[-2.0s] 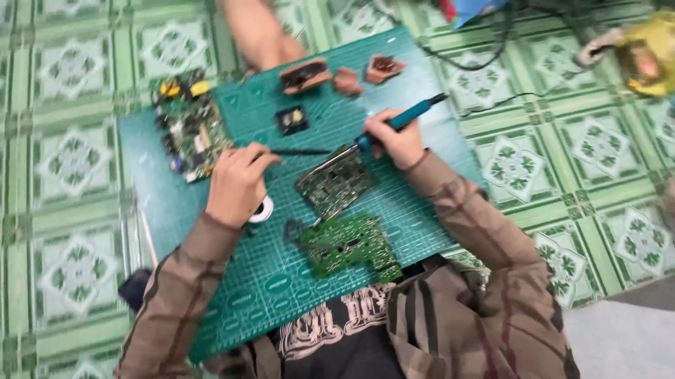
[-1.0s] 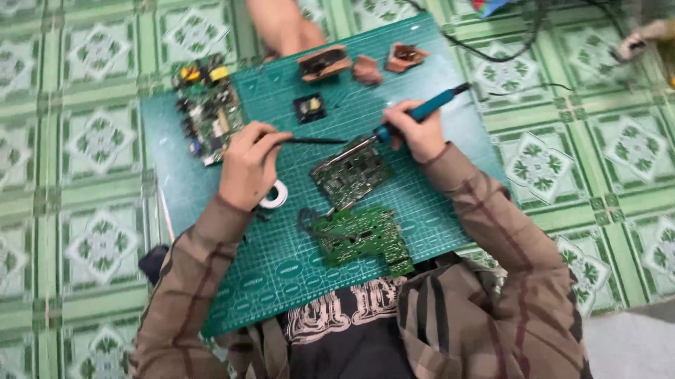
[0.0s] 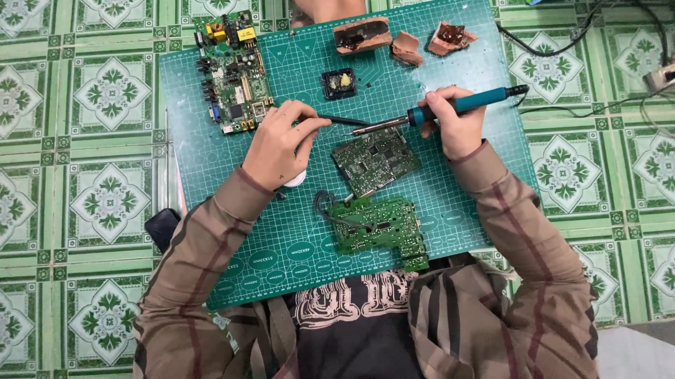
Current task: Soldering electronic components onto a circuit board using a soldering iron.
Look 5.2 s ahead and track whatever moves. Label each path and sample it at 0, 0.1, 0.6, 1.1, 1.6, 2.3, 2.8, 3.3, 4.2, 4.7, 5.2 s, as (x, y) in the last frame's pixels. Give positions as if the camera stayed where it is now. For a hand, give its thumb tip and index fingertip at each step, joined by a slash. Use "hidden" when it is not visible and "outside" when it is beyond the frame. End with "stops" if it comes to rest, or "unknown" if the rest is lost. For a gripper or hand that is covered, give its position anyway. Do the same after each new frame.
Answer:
teal soldering iron: (438, 109) (438, 109) (440, 108) (445, 111) (443, 112) (435, 117) (428, 121) (428, 121) (428, 121) (440, 100) (443, 102)
metal tweezers: hidden hidden hidden (315, 145) (315, 147) (320, 151) (320, 153) (320, 153) (319, 151) (302, 108) (304, 101)
left hand: (314, 125)/(329, 125) (313, 124)/(326, 124) (311, 123)/(325, 121) (321, 144)/(328, 141) (318, 136)/(319, 146) (321, 140)/(320, 150) (324, 143)/(323, 152) (322, 142)/(321, 152) (324, 142)/(320, 151) (297, 116)/(308, 106) (297, 107)/(305, 99)
right hand: (432, 91)/(426, 105) (430, 91)/(424, 104) (426, 95)/(422, 103) (437, 89)/(431, 109) (436, 91)/(433, 111) (429, 95)/(427, 115) (413, 109)/(412, 121) (413, 110)/(410, 121) (413, 109)/(412, 122) (444, 86)/(431, 92) (450, 86)/(435, 93)

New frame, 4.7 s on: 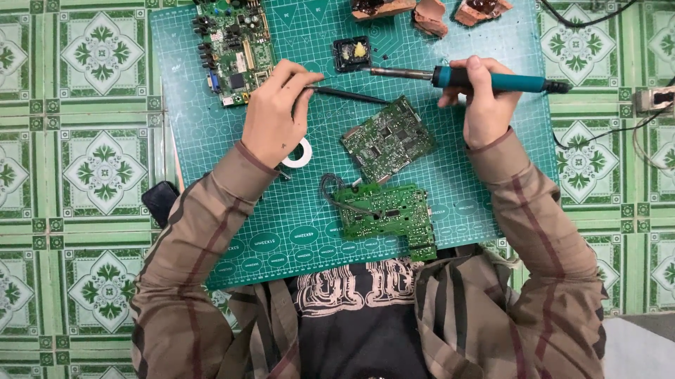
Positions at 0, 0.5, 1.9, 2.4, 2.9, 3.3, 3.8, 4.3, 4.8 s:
teal soldering iron: (467, 78) (470, 80) (467, 81) (467, 81) (468, 82) (477, 92) (462, 98) (450, 106) (446, 106)
metal tweezers: (314, 81) (316, 73) (314, 72) (314, 74) (309, 75) (313, 100) (322, 122) stops
left hand: (308, 90)/(321, 79) (309, 80)/(317, 70) (301, 76)/(316, 61) (301, 77)/(315, 62) (297, 77)/(311, 60) (309, 99)/(330, 98) (324, 128)/(330, 130) stops
right hand: (473, 62)/(457, 69) (481, 62)/(462, 70) (473, 64)/(458, 71) (472, 64)/(458, 72) (474, 65)/(459, 72) (494, 65)/(482, 74) (468, 74)/(454, 93) (446, 90)/(439, 101) (440, 89)/(434, 101)

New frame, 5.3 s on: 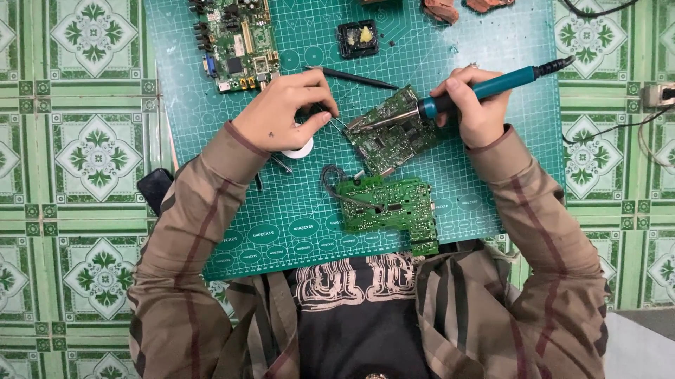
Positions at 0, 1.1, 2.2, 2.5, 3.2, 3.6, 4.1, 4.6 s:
teal soldering iron: (455, 99) (455, 100) (467, 83) (465, 84) (470, 82) (472, 80) (464, 87) (462, 90)
left hand: (326, 115)/(330, 117) (331, 122)/(334, 117) (339, 118)/(341, 114) (338, 115)/(342, 113) (340, 111)/(343, 109) (342, 114)/(342, 113) (331, 113)/(331, 114) (329, 114)/(324, 118)
right hand: (450, 81)/(443, 94) (454, 79)/(441, 98) (461, 63)/(447, 83) (460, 63)/(444, 83) (464, 61)/(450, 80) (466, 60)/(452, 80) (464, 58)/(455, 79) (465, 61)/(456, 84)

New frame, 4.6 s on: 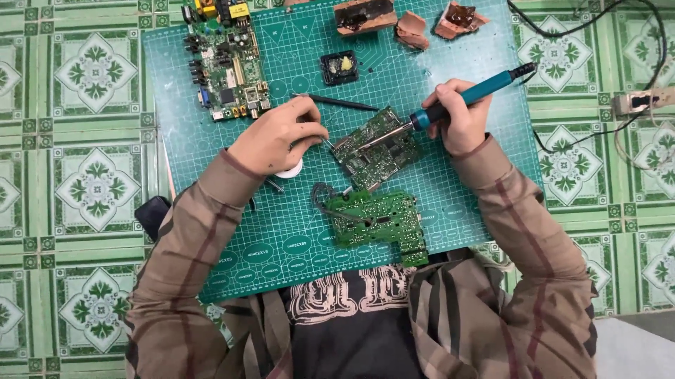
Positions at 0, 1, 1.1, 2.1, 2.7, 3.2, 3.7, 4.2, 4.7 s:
right hand: (443, 84)/(437, 105) (432, 94)/(422, 111) (429, 94)/(421, 112) (427, 99)/(419, 114) stops

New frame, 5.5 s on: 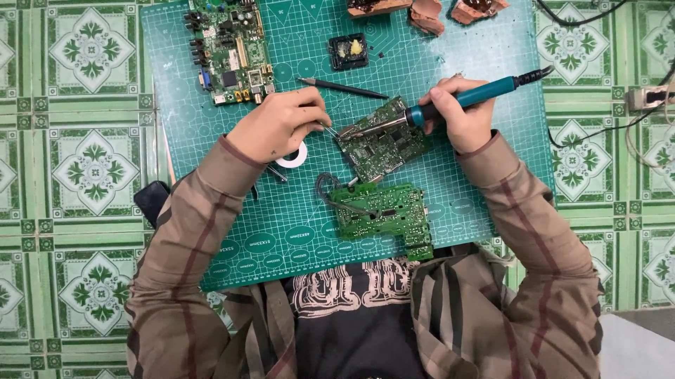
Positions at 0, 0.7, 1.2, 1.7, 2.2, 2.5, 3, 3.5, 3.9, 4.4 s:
teal soldering iron: (445, 105) (445, 104) (447, 103) (447, 103) (447, 102) (449, 104) (462, 99) (458, 101) (456, 101) (446, 106)
metal tweezers: (324, 126) (323, 126) (324, 127) (325, 125) (317, 105) (320, 106) (327, 124) stops
left hand: (325, 122)/(322, 127) (325, 121)/(322, 126) (326, 121)/(323, 128) (327, 118)/(323, 127) (314, 103)/(318, 104) (318, 105)/(323, 104) (324, 124)/(331, 125) (322, 126)/(327, 129) (321, 123)/(326, 128) (330, 117)/(325, 127)
right hand: (436, 88)/(427, 103) (437, 87)/(426, 102) (439, 85)/(429, 101) (439, 86)/(430, 100) (437, 89)/(434, 99) (438, 90)/(434, 102) (463, 78)/(458, 91) (457, 81)/(451, 97) (454, 81)/(445, 96) (435, 90)/(428, 105)

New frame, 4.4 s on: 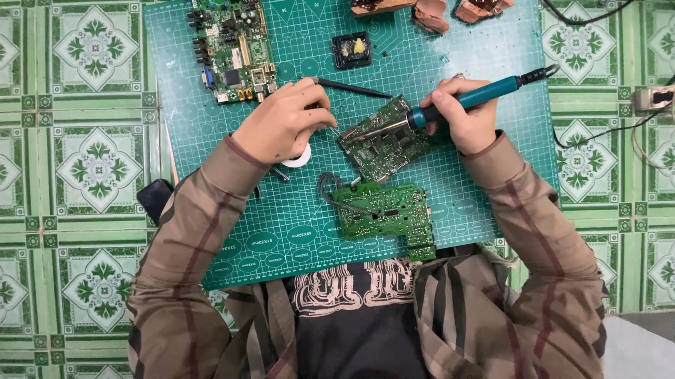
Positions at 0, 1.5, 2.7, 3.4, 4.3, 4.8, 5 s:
metal tweezers: (328, 126) (327, 126) (329, 128) (329, 128) (334, 133) (347, 153) (348, 152)
left hand: (331, 117)/(327, 127) (332, 119)/(326, 129) (324, 125)/(329, 129) (325, 124)/(331, 128) (331, 129)/(333, 132) (330, 139)/(344, 146) (329, 140)/(344, 147)
right hand: (438, 90)/(430, 106) (439, 89)/(431, 105) (447, 89)/(443, 105) stops

